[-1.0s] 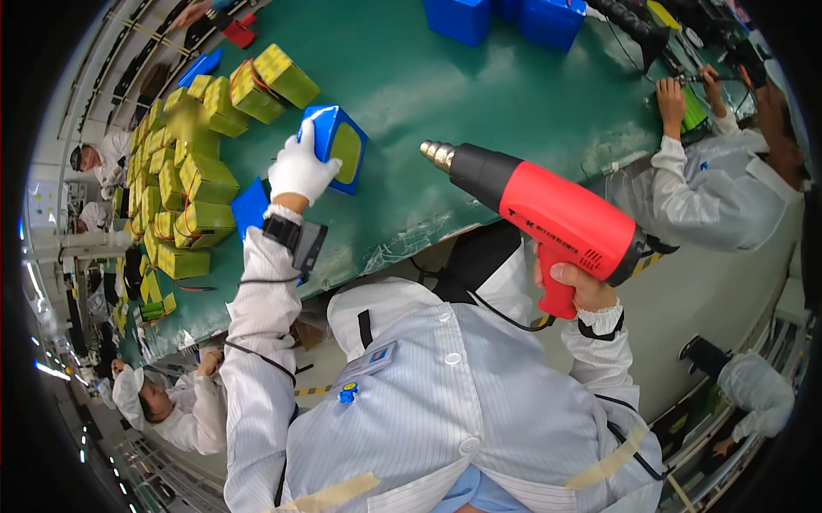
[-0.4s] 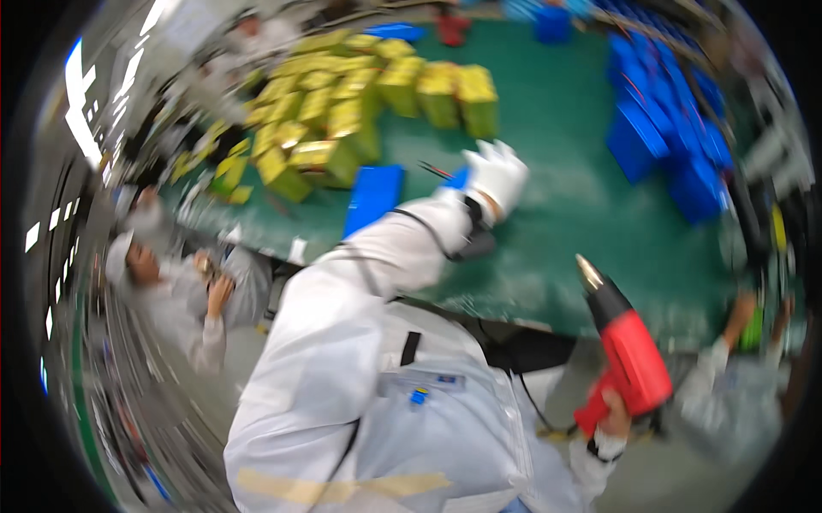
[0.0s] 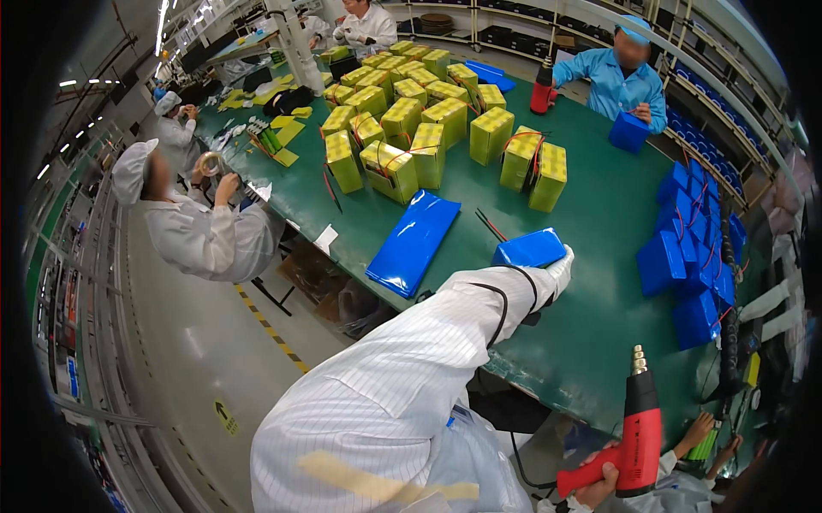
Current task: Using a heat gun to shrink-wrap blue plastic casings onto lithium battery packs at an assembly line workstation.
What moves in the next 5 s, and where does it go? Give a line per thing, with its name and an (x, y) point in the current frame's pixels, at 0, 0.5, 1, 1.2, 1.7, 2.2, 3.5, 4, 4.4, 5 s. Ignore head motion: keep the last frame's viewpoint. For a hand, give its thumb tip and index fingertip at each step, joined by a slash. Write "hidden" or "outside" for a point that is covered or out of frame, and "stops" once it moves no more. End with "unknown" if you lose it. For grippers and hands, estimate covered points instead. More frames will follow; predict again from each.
red heat gun: (640, 436) (630, 428) (604, 399) (600, 400) (583, 401) (578, 400) (548, 409) (550, 412) stops
battery pack in blue shrink sleeve: (530, 253) (536, 251) (545, 259) (542, 261) (543, 263) (543, 264) (526, 253) stops
left hand: (543, 272)/(547, 264) (557, 280)/(566, 269) (534, 274)/(556, 230) (528, 274)/(563, 239) (525, 276)/(537, 235) (523, 276)/(549, 238) (489, 288)/(510, 266) (522, 299)/(506, 294) (529, 290)/(505, 293) (513, 287)/(493, 290)
right hand: (608, 464)/(615, 444) (601, 458)/(606, 441) (578, 433)/(582, 413) (572, 433)/(578, 413) (551, 433)/(561, 420) (549, 434)/(559, 423) (518, 439)/(530, 428) (520, 444)/(527, 437) stops

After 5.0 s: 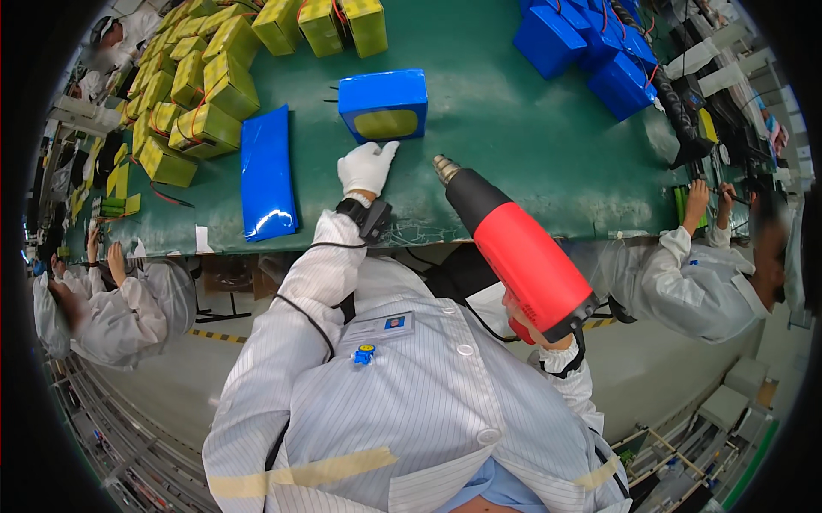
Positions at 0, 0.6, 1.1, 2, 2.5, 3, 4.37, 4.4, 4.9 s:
red heat gun: (521, 251) (492, 236) (468, 226) (418, 219) (492, 214) (553, 247) (590, 117) (582, 117) (559, 123)
battery pack in blue shrink sleeve: (383, 105) (385, 106) (388, 105) (390, 105) (391, 105) (399, 115) (420, 151) stops
left hand: (395, 144)/(379, 160) (354, 113)/(365, 73) (359, 113)/(375, 72) (360, 116)/(378, 70) (358, 115)/(380, 66) (376, 140)/(378, 96) (455, 223)/(437, 165) (476, 233)/(465, 179) (520, 201)/(503, 195)
right hand: (510, 299)/(509, 290) (486, 294)/(491, 260) (464, 273)/(479, 231) (423, 261)/(429, 225) (478, 269)/(487, 236) (529, 296)/(538, 276) (607, 166)/(562, 131) (599, 161)/(554, 129) (526, 145)/(517, 152)

